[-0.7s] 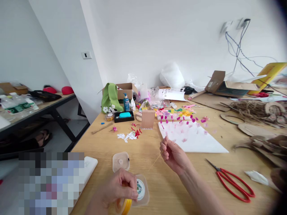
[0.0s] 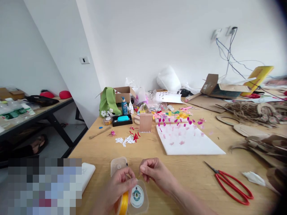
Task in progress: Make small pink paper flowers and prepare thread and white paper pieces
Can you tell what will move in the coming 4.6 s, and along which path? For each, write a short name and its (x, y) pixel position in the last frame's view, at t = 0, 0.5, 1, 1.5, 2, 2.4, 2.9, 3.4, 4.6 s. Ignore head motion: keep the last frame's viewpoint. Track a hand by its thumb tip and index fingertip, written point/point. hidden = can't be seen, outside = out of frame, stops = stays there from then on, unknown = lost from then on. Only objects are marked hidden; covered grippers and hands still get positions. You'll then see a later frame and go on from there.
right hand: (140, 167)/(144, 177) (136, 169)/(141, 178) (146, 154)/(137, 175) (136, 172)/(139, 174) (138, 167)/(141, 172) (140, 166)/(141, 170) (142, 160)/(135, 171) (135, 177)/(134, 174) (134, 174)/(141, 177)

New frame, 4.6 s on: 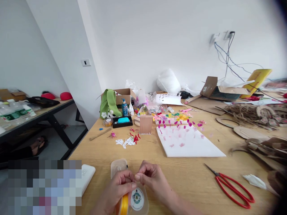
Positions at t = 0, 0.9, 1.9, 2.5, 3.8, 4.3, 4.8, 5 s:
spool of yellow thread: (124, 204) (122, 196) outside (135, 188) (135, 182) (138, 191) (142, 205) (143, 206)
left hand: (138, 183)/(135, 185) (131, 167)/(133, 172) (150, 203)/(154, 201) (140, 183)/(144, 185) (127, 168)/(138, 173) (129, 182)/(135, 176) (136, 198)/(143, 185) (139, 201)/(145, 187)
right hand: (134, 175)/(141, 179) (146, 158)/(148, 166) (154, 151)/(156, 159) (149, 155)/(152, 163) (140, 172)/(146, 174) (144, 166)/(147, 175) (145, 176)/(149, 178) (147, 169)/(150, 174)

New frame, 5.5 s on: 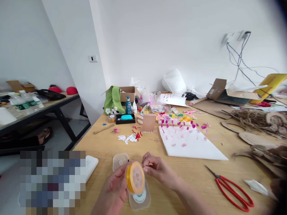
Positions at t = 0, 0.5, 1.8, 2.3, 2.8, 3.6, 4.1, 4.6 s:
spool of yellow thread: (135, 178) (128, 165) (130, 169) (134, 168) (131, 172) (129, 175) (129, 176) (125, 175)
left hand: (126, 177)/(131, 163) (124, 164)/(126, 158) (132, 172)/(125, 160) (135, 176)/(127, 159) (135, 180)/(128, 159) (133, 179)/(130, 164) (136, 181)/(129, 164) (131, 179)/(126, 163)
right hand: (143, 169)/(145, 171) (138, 181)/(138, 183) (140, 180)/(139, 183) (141, 166)/(143, 172) (142, 164)/(143, 169) (149, 157)/(150, 164) (145, 165)/(146, 168) (136, 185)/(139, 182)

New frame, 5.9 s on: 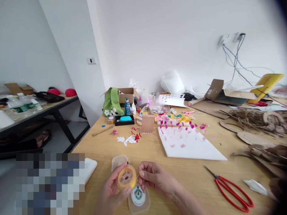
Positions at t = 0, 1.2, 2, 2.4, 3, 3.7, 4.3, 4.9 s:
spool of yellow thread: (127, 177) (130, 183) (130, 180) (136, 163) (122, 146) (120, 159) (117, 163) (117, 164)
clear plastic spool case with black clip: (119, 162) (119, 162) (119, 162) (119, 162) (119, 166) (120, 166) (115, 166) (116, 165)
left hand: (129, 185)/(126, 165) (131, 192)/(130, 167) (133, 192)/(127, 165) (115, 174)/(112, 159) (119, 179)/(117, 155) (119, 172)/(114, 153) (120, 172)/(114, 154) (116, 161)/(114, 153)
right hand: (140, 172)/(141, 174) (139, 175)/(135, 182) (136, 176)/(143, 184) (142, 163)/(148, 170) (125, 145)/(134, 148) (123, 156)/(130, 158) (121, 160)/(126, 161) (123, 163)/(124, 155)

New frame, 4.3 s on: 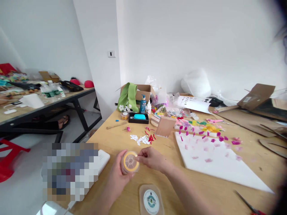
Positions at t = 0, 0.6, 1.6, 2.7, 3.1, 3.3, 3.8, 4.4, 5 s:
spool of yellow thread: (130, 162) (130, 163) (130, 165) (130, 167) (130, 164) (130, 163) (131, 165) (133, 168) (135, 169)
clear plastic spool case with black clip: (129, 166) (131, 166) (132, 168) (131, 168) (131, 166) (130, 165) (131, 167) (134, 172) (134, 173)
left hand: (133, 172)/(127, 152) (132, 162)/(129, 151) (135, 169)/(129, 152) (134, 168)/(129, 152) (135, 173)/(127, 151) (134, 171)/(127, 150) (136, 173)/(128, 152) (134, 181)/(131, 154) (134, 184)/(134, 156)
right hand: (135, 160)/(140, 162) (136, 163)/(137, 156) (137, 162)/(140, 157) (144, 157)/(143, 158) (142, 159)/(140, 159) (141, 158)/(138, 159) (139, 160)/(137, 159) (141, 163)/(139, 163) (141, 164)/(141, 164)

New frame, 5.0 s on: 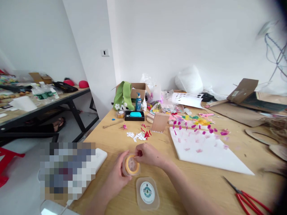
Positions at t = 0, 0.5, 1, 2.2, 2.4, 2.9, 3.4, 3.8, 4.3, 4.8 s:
spool of yellow thread: (132, 164) (132, 164) (135, 162) (130, 165) (128, 162) (120, 153) (126, 171) (120, 159) (121, 157) (121, 156)
left hand: (131, 177)/(130, 152) (130, 178)/(130, 152) (129, 180)/(130, 154) (127, 158)/(126, 167) (124, 158)/(123, 165) (118, 155)/(116, 159) (126, 163)/(126, 158) (121, 159)/(120, 153) (123, 158)/(121, 152) (123, 157)/(122, 152)
right hand: (137, 159)/(137, 159) (137, 161)/(136, 160) (139, 159)/(137, 158) (135, 159)/(135, 158) (130, 152)/(132, 153) (125, 164)/(129, 165) (131, 167)/(139, 168) (135, 161)/(139, 162) (133, 163)/(135, 165) (133, 162)/(134, 165)

